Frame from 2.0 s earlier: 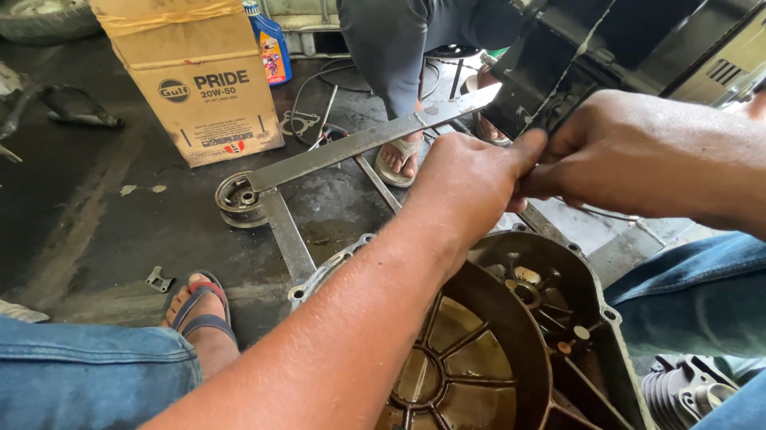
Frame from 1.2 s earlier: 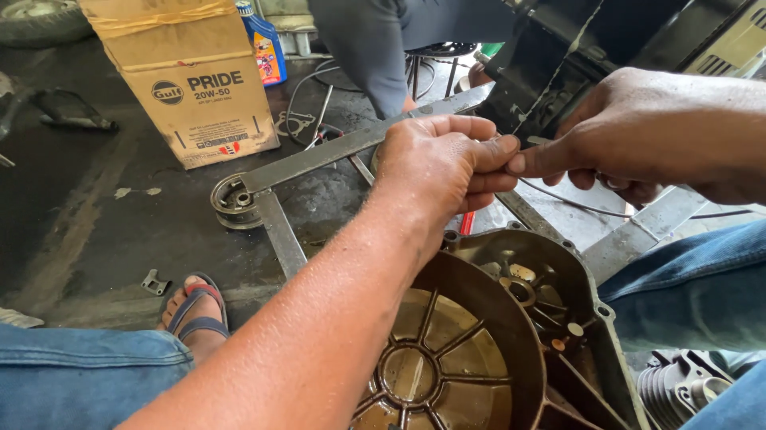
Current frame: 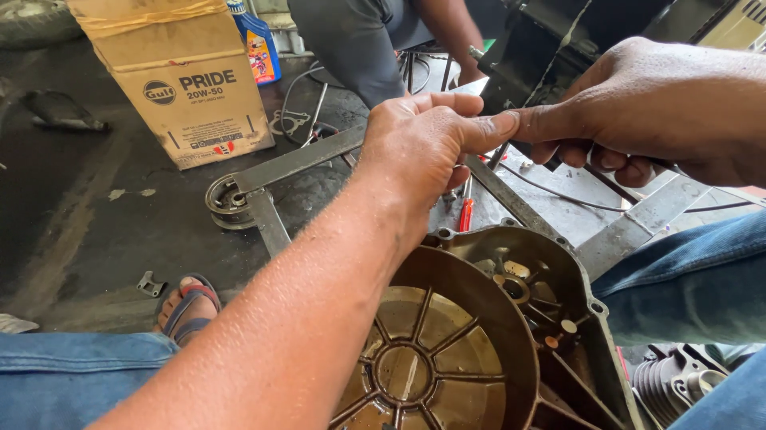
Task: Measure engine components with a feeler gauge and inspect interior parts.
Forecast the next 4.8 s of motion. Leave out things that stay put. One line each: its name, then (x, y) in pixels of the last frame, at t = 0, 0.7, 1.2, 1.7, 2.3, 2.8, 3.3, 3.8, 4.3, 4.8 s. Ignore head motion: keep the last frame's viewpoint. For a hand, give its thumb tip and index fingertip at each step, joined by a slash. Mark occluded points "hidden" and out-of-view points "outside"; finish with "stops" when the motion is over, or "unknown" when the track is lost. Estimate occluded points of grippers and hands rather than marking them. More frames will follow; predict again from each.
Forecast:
thin grey metal hacksaw blade: hidden hidden (592, 178) (593, 145) (607, 187) (558, 194) (547, 148) (603, 156) (539, 118) (569, 137)
left hand: (512, 123)/(484, 108) (504, 124)/(484, 109) (495, 95)/(500, 107) (462, 47)/(474, 59) (490, 43)/(501, 98) (482, 51)/(486, 105) (445, 53)/(447, 80) (480, 55)/(485, 92) (423, 37)/(433, 56) (454, 46)/(468, 65)
right hand: (501, 140)/(554, 174) (509, 138)/(538, 176) (515, 108)/(503, 146) (528, 85)/(486, 133) (526, 66)/(502, 136) (531, 94)/(482, 145) (510, 93)/(486, 139) (502, 71)/(510, 134) (509, 74)/(486, 138) (508, 67)/(486, 135)

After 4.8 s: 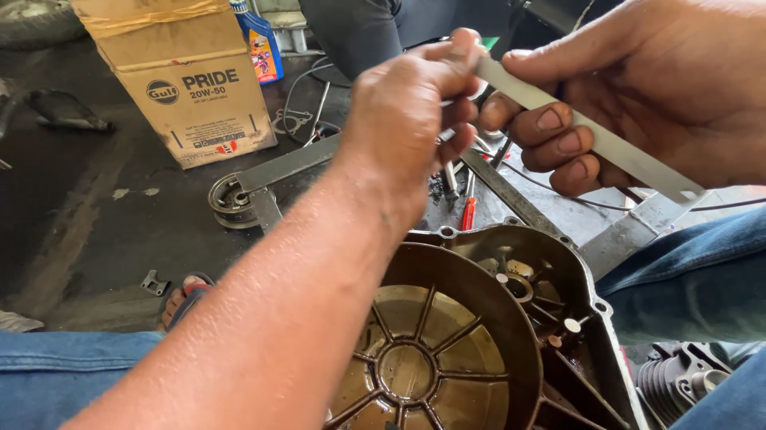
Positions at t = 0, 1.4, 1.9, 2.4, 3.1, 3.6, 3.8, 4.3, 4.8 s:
thin grey metal hacksaw blade: (586, 129) (595, 146) (500, 106) (468, 94) (488, 111) (511, 124) (523, 156) (552, 228) hidden
left hand: (469, 37)/(483, 56) (486, 26)/(500, 62) (401, 10)/(413, 25) outside/(382, 21) (383, 22)/(400, 45) (485, 122)/(453, 149) (485, 137)/(469, 155) (544, 234)/(505, 228) (520, 228)/(504, 225)
right hand: (524, 58)/(501, 128) (516, 54)/(505, 124) (522, 63)/(482, 140) (526, 120)/(472, 150) (533, 130)/(449, 133) (532, 124)/(502, 114) (550, 176)/(540, 165) (555, 224)/(548, 229) (548, 219)/(547, 234)

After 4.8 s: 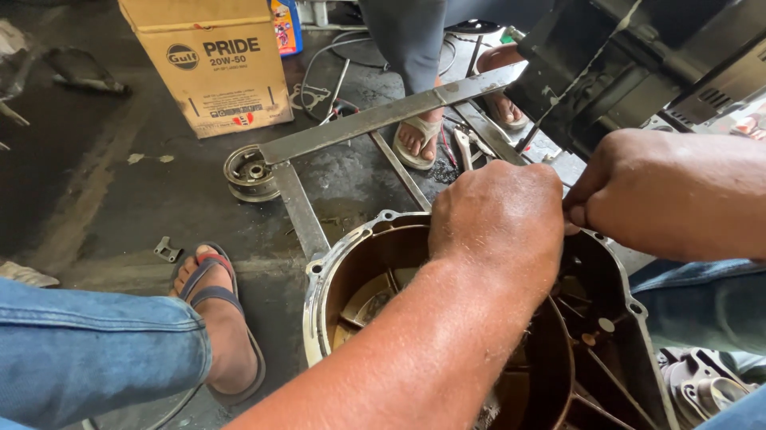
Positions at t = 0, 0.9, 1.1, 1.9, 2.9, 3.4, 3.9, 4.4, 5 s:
left hand: (560, 221)/(541, 216) (565, 218)/(531, 213) (560, 216)/(532, 213) (569, 231)/(523, 225) (552, 222)/(519, 207) (542, 214)/(514, 219) (534, 229)/(520, 223) (528, 232)/(513, 228) (565, 219)/(508, 220)
right hand: (584, 214)/(579, 230) (562, 219)/(557, 218) (558, 216)/(557, 219) (585, 214)/(583, 222) (576, 200)/(588, 218) (564, 215)/(564, 212) (558, 213)/(547, 210) (576, 208)/(558, 198) (577, 205)/(580, 214)

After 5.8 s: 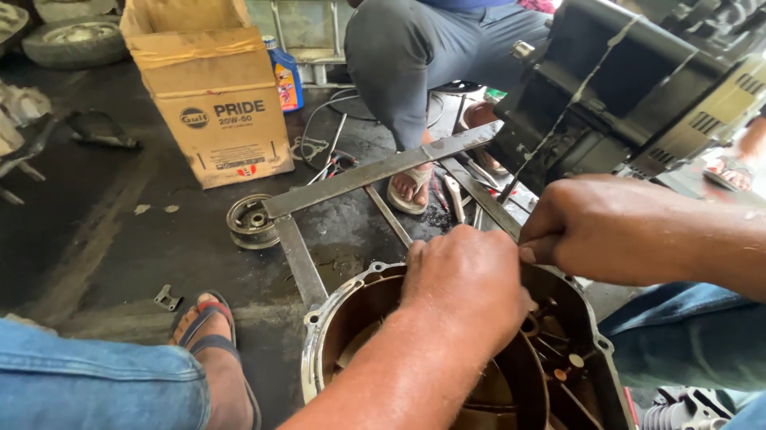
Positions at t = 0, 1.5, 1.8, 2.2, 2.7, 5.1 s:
left hand: (514, 284)/(499, 273) (539, 269)/(506, 279) (537, 272)/(507, 278) (519, 277)/(504, 278) (516, 276)/(507, 272) (376, 311)/(366, 306)
right hand: (531, 259)/(535, 263) (535, 259)/(538, 252) (536, 258)/(541, 245) (525, 262)/(528, 258) (543, 249)/(532, 244) unknown

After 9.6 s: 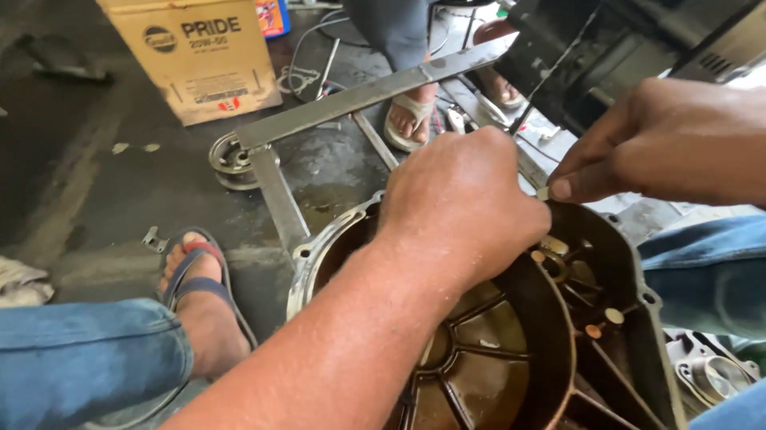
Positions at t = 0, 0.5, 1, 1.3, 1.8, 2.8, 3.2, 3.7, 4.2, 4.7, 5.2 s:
thin grey metal hacksaw blade: (547, 192) (537, 145) (525, 146) (547, 182) (536, 185) (544, 200) (543, 198) stops
left hand: (518, 214)/(490, 199) (534, 137)/(533, 161) (441, 147)/(447, 146) (549, 233)/(456, 212) (500, 230)/(468, 218) (525, 225)/(483, 222) (512, 242)/(485, 237) (530, 221)/(481, 229) (526, 220)/(482, 228) (536, 218)/(488, 233) (535, 207)/(483, 222)
right hand: (556, 190)/(560, 189) (546, 154)/(551, 144) (552, 155)/(551, 150) (568, 179)/(562, 174) (561, 188)/(544, 171) (570, 207)/(546, 198) (549, 211)/(520, 202) (569, 196)/(545, 194) (559, 201)/(533, 192) (564, 199)/(538, 193) (566, 198)/(538, 196)

